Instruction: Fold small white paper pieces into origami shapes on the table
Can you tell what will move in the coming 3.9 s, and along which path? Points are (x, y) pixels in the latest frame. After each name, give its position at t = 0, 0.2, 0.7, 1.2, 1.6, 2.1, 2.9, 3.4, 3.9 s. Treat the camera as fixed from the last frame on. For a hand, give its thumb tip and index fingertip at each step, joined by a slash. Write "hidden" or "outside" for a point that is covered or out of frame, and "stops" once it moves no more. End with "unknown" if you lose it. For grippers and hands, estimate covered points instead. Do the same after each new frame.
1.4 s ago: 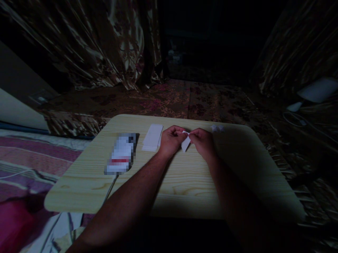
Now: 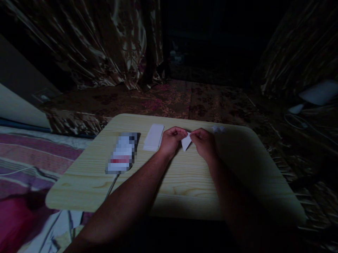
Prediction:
small folded white paper: (186, 141) (187, 141) (188, 144) (191, 146) (191, 147) (192, 146) (193, 143) (191, 147) (184, 132)
left hand: (188, 133)/(186, 133) (187, 133)/(186, 133) (190, 136)/(187, 138) (191, 140)/(188, 141) (193, 143)/(188, 145) (191, 138)/(187, 143) (191, 140)/(187, 144) (192, 142)/(188, 144) (184, 132)/(181, 133)
right hand: (192, 134)/(191, 136) (191, 134)/(191, 136) (193, 137)/(193, 138) (193, 137)/(193, 138) (192, 139)/(192, 140) (193, 138)/(193, 139) (196, 135)/(196, 137) (191, 138)/(192, 139) (188, 138)/(190, 129)

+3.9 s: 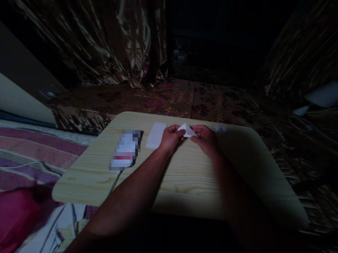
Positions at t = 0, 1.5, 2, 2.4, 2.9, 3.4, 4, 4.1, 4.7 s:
small folded white paper: (187, 131) (191, 133) (192, 133) (192, 135) (194, 136) (195, 136) (193, 129) stops
left hand: (186, 131)/(183, 132) (189, 133)/(191, 129) (190, 132)/(190, 131) (191, 133)/(191, 133) (192, 135)/(192, 135) (192, 136)/(192, 136) (189, 132)/(188, 133) stops
right hand: (191, 137)/(193, 128) (197, 132)/(198, 130) (196, 133)/(195, 130) (194, 134)/(195, 131) (196, 134)/(195, 133) (198, 135)/(196, 134) (194, 133)/(196, 133) stops

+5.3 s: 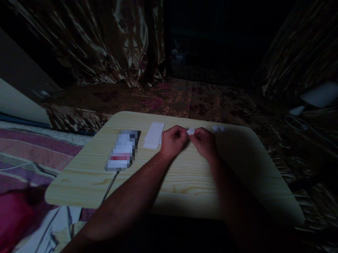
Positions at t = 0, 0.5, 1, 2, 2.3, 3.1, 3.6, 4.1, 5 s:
right hand: (192, 136)/(195, 138) (191, 135)/(194, 139) (189, 135)/(189, 137) (187, 137)/(190, 140) (187, 136)/(195, 131) (191, 134)/(189, 133) (192, 134)/(191, 134) stops

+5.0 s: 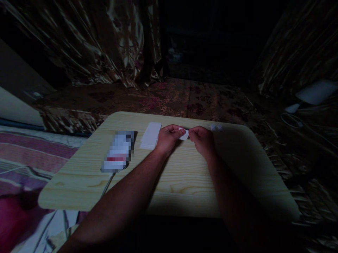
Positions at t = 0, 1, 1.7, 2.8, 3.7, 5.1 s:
small folded white paper: (184, 134) (186, 134) (186, 135) (185, 137) (191, 141) (185, 132)
left hand: (186, 131)/(183, 130) (188, 134)/(184, 133) (188, 134)/(184, 133) (186, 133)/(182, 133) (190, 140)/(186, 143) (185, 131)/(184, 137)

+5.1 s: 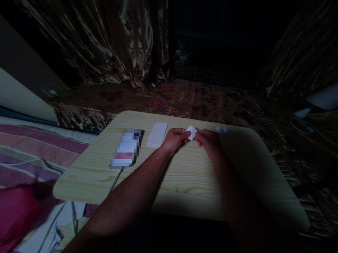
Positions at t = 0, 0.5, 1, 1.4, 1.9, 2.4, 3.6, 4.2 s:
left hand: (192, 132)/(190, 138) (193, 133)/(190, 139) (193, 133)/(190, 137) (193, 135)/(191, 130) (190, 134)/(187, 128) (192, 136)/(190, 132) (190, 132)/(189, 126) (193, 129)/(191, 130)
right hand: (197, 132)/(196, 139) (198, 134)/(197, 139) (198, 134)/(198, 138) (195, 136)/(196, 141) (192, 137)/(194, 141) (195, 133)/(196, 137) (191, 136)/(193, 139) (194, 129)/(195, 131)

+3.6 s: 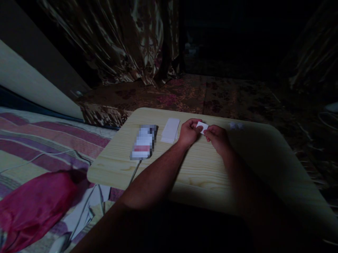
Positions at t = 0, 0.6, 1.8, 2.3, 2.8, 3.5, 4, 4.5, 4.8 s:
small folded white paper: (202, 128) (203, 123) (205, 124) (205, 122) (205, 119) (205, 122) (204, 123) stops
left hand: (204, 127)/(202, 121) (207, 124)/(204, 125) (208, 124)/(203, 126) (207, 121)/(203, 124) (203, 118)/(200, 120) (203, 118)/(201, 121) stops
right hand: (205, 131)/(206, 134) (207, 124)/(208, 125) (209, 123)/(210, 124) (208, 124)/(209, 126) (206, 123)/(207, 127) (204, 125)/(208, 129) (209, 121)/(208, 122) (207, 124)/(206, 121) (207, 124)/(206, 123)

